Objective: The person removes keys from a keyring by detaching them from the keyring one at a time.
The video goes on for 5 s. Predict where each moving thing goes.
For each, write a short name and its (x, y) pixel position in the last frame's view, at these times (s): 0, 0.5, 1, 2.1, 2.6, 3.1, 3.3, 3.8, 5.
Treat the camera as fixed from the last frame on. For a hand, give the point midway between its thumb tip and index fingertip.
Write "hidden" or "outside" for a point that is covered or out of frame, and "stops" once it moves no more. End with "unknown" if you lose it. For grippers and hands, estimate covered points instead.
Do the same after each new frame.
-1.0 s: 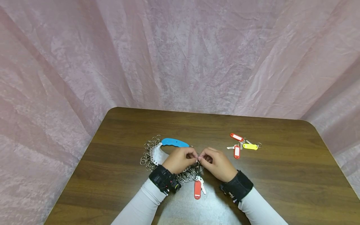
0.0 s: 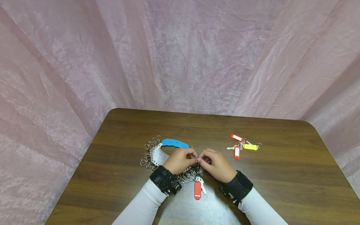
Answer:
key with black tag: (200, 168) (200, 168) (201, 168) (201, 168) (200, 167) (201, 166) (201, 166) (202, 165) (205, 162)
right hand: (196, 160) (196, 160) (197, 160) (197, 160) (197, 160) (197, 159) (198, 159) (199, 159) (204, 154)

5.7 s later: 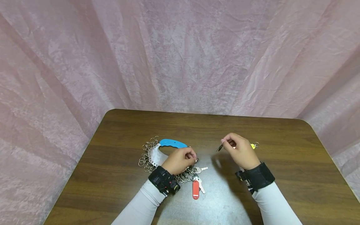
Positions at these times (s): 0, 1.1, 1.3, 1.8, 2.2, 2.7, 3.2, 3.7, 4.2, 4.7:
key with black tag: (220, 148) (244, 144) (245, 148) (248, 151) (250, 152) stops
left hand: (194, 159) (194, 159) (194, 159) (194, 158) (193, 158) (193, 157) (192, 155) (191, 153) stops
right hand: (221, 142) (245, 139) (245, 142) (245, 144) (246, 145) (247, 143) (241, 138) (225, 143) (206, 155) (195, 165)

